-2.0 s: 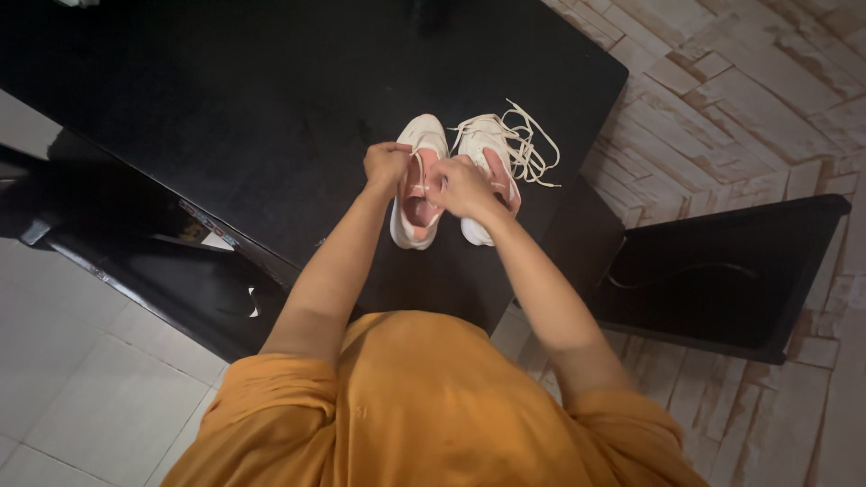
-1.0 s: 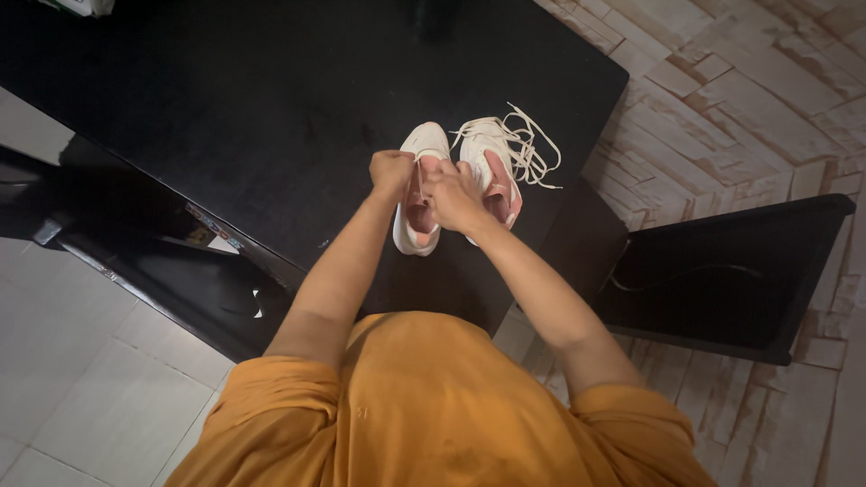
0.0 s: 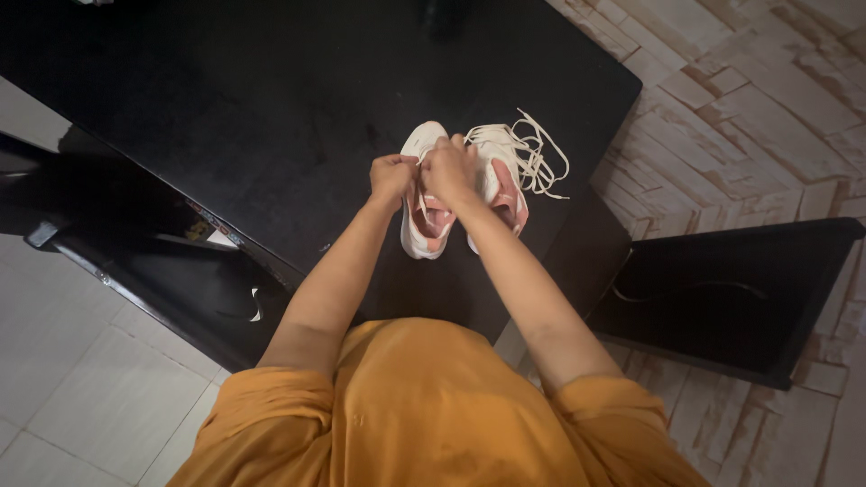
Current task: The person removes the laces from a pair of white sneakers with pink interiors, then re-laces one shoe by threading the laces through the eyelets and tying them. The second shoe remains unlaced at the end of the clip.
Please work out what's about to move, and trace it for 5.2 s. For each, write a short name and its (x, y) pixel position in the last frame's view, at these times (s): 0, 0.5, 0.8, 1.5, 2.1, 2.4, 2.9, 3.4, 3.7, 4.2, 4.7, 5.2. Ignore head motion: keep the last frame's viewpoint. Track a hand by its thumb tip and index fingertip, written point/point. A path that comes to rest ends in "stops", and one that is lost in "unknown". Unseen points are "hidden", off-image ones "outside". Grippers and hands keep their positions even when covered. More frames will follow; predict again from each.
white shoelace: (419, 166) (434, 154) (428, 153) (420, 159) (425, 158) (428, 159) (423, 158) (421, 145) (424, 149) (428, 153) stops
left hand: (411, 170)/(416, 161) (413, 165)/(416, 162) (416, 160)/(421, 152) (412, 151)/(415, 154) (418, 155)/(417, 158) (418, 156)/(417, 158) (415, 157)/(414, 155) (411, 152)/(403, 136) (414, 154)/(400, 136) (418, 155)/(400, 134) (437, 182)/(421, 131) (414, 163)/(400, 144)
right hand: (425, 173)/(426, 171) (450, 152)/(446, 146) (444, 151)/(439, 148) (424, 171)/(426, 166) (431, 168)/(434, 167) (435, 173)/(435, 168) (429, 171)/(432, 169) (433, 163)/(436, 162) (439, 167)/(439, 165) (446, 171)/(438, 170) (444, 174)/(437, 170) (441, 183)/(435, 181)

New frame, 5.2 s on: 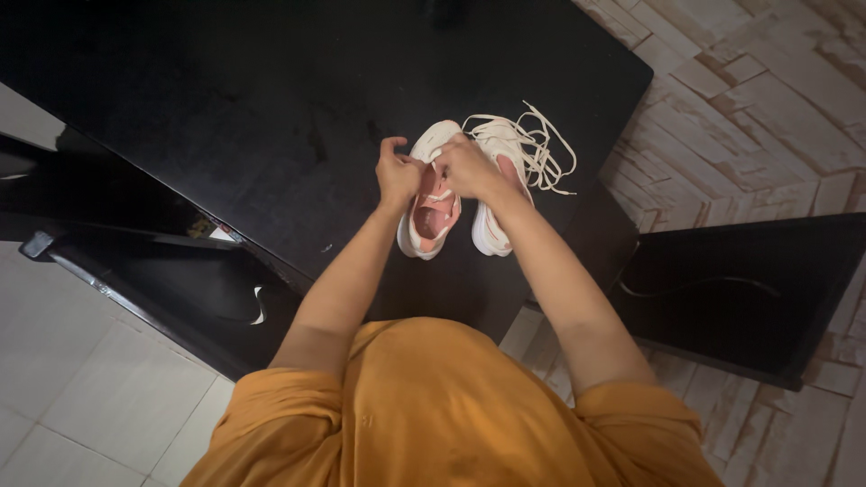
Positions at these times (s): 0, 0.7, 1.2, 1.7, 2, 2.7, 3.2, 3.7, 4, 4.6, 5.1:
white sneaker with pink interior: (430, 191) (430, 181) (429, 177) (433, 180) (433, 182) (431, 181) (426, 187) (427, 190) (422, 190) (385, 192) (389, 210)
white shoelace: (434, 157) (424, 151) (428, 159) (437, 179) (433, 180) (426, 154) (432, 164) (434, 157) (426, 153) (474, 103) (486, 90)
left hand: (418, 161)/(404, 142) (417, 160)/(416, 147) (412, 154)/(412, 155) (411, 154)/(412, 157) (418, 157)/(419, 157) (418, 156)/(419, 153) (417, 155)/(419, 152) (421, 162)/(421, 156) (411, 164)/(414, 155) (376, 160)/(384, 148) (474, 99)/(470, 97)
right hand: (446, 181)/(439, 179) (435, 161)/(435, 157) (437, 169)/(437, 161) (466, 231)/(466, 225) (458, 195)/(460, 203) (437, 160)/(437, 154) (442, 190)/(446, 189) (457, 155)/(453, 152) (433, 139)/(429, 137) (542, 73)/(546, 59) (502, 92)/(500, 82)

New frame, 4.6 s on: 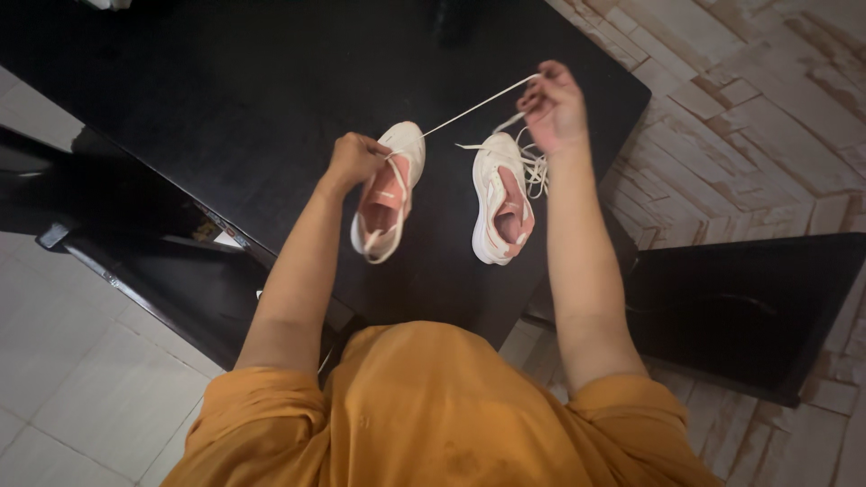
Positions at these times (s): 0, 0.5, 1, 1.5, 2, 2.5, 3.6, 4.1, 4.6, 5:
white shoelace: (476, 107) (488, 93) (429, 96) (476, 116) (421, 77) (380, 101) stops
left hand: (380, 161)/(388, 150) (476, 101)/(472, 99) (287, 102)/(287, 100) (469, 127)/(478, 115) (371, 15)/(378, 13) (414, 161)/(397, 151) (404, 168)/(401, 160) stops
right hand: (542, 79)/(546, 66) (503, 96)/(501, 86) (580, 102)/(588, 86) (487, 113)/(484, 102) (476, 153)/(466, 145) (435, 147)/(435, 141) (418, 155)/(421, 156) (415, 155)/(415, 154) (419, 161)/(420, 159) (417, 167)/(418, 164)

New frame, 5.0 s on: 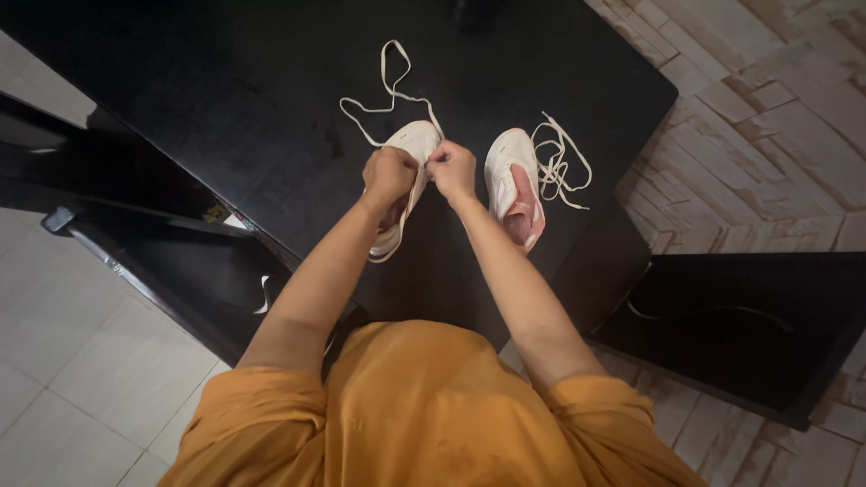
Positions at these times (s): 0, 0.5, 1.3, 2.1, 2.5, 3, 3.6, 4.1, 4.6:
white sneaker with pink interior: (402, 191) (403, 192) (403, 195) (409, 194) (411, 192) (409, 191) (412, 195) (432, 166) (440, 166)
white shoelace: (392, 93) (392, 97) (392, 98) (396, 107) (398, 102) (431, 113) (438, 107) (425, 141) (431, 135)
left hand: (411, 168)/(415, 164) (412, 169)/(414, 166) (412, 171)/(416, 167) (403, 158)/(391, 154) (418, 169)/(412, 162) (414, 161)/(412, 158) (407, 162)/(411, 158) (401, 173)/(404, 169) (426, 141)/(417, 132)
right hand: (430, 165)/(431, 163) (426, 166)/(427, 163) (426, 180)/(427, 182) (432, 159)/(437, 162) (435, 146)/(437, 146) (462, 147)/(451, 133) (426, 165)/(433, 170) (460, 146)/(461, 147) (462, 147)/(460, 142)

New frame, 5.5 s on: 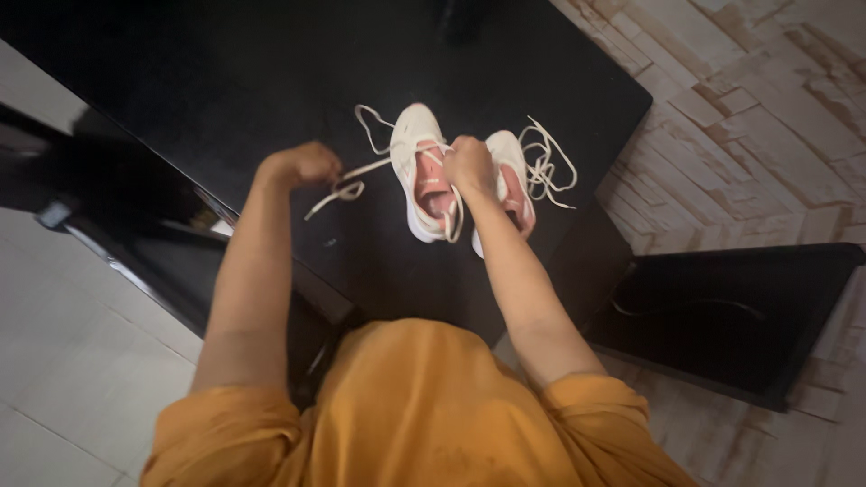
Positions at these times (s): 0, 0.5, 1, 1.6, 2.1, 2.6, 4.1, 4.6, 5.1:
white sneaker with pink interior: (425, 173) (423, 182) (415, 189) (416, 179) (415, 184) (416, 184) (426, 188) (427, 192) (423, 185)
white shoelace: (375, 162) (390, 179) (409, 62) (410, 155) (412, 158) (427, 181) (429, 157) (436, 161) (398, 157)
left hand: (335, 179)/(341, 180) (378, 143)/(359, 147) (390, 88)/(382, 60) (408, 165)/(390, 158) (401, 158)/(390, 153) (396, 157)/(392, 155) (411, 161)/(414, 155) (429, 164)/(413, 153) (374, 155)/(373, 149)
right hand: (451, 149)/(450, 148) (441, 143)/(443, 151) (459, 115)/(450, 91) (422, 164)/(420, 157) (426, 170)/(423, 169) (462, 209)/(464, 206) (431, 176)/(445, 170) (444, 167)/(447, 170) (447, 160)/(451, 169)

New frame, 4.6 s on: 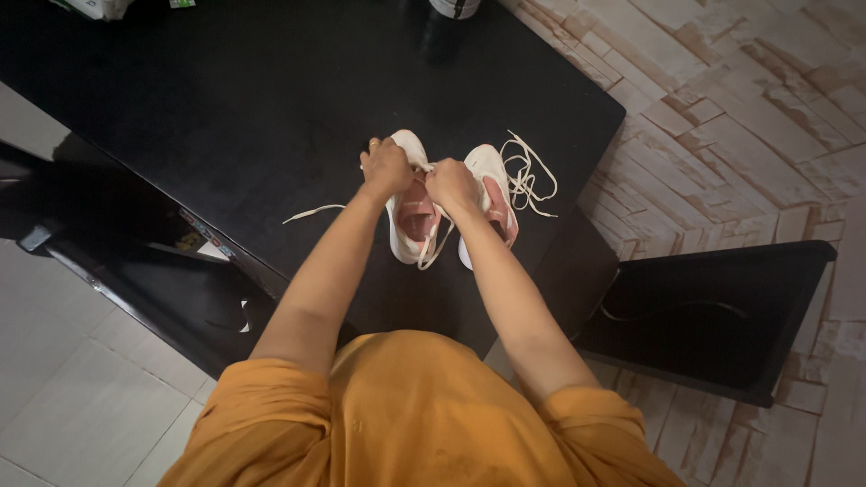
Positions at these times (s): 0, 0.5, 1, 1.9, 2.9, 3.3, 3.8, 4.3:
white shoelace: (421, 168) (384, 165) (388, 175) (409, 127) (413, 131) (413, 163) (407, 169) (415, 168)
left hand: (414, 171)/(398, 161) (359, 163)/(358, 158) (369, 166)/(364, 171) (395, 127)/(395, 120) (392, 144)/(391, 145) (402, 172)/(401, 163) (387, 165)/(381, 163) (404, 173)/(402, 167)
right hand: (429, 173)/(431, 176) (431, 167)/(436, 175) (426, 156)/(430, 165) (426, 137)/(422, 127) (439, 139)/(438, 131) (427, 167)/(419, 157) (425, 168)/(418, 156) (423, 168)/(419, 167)

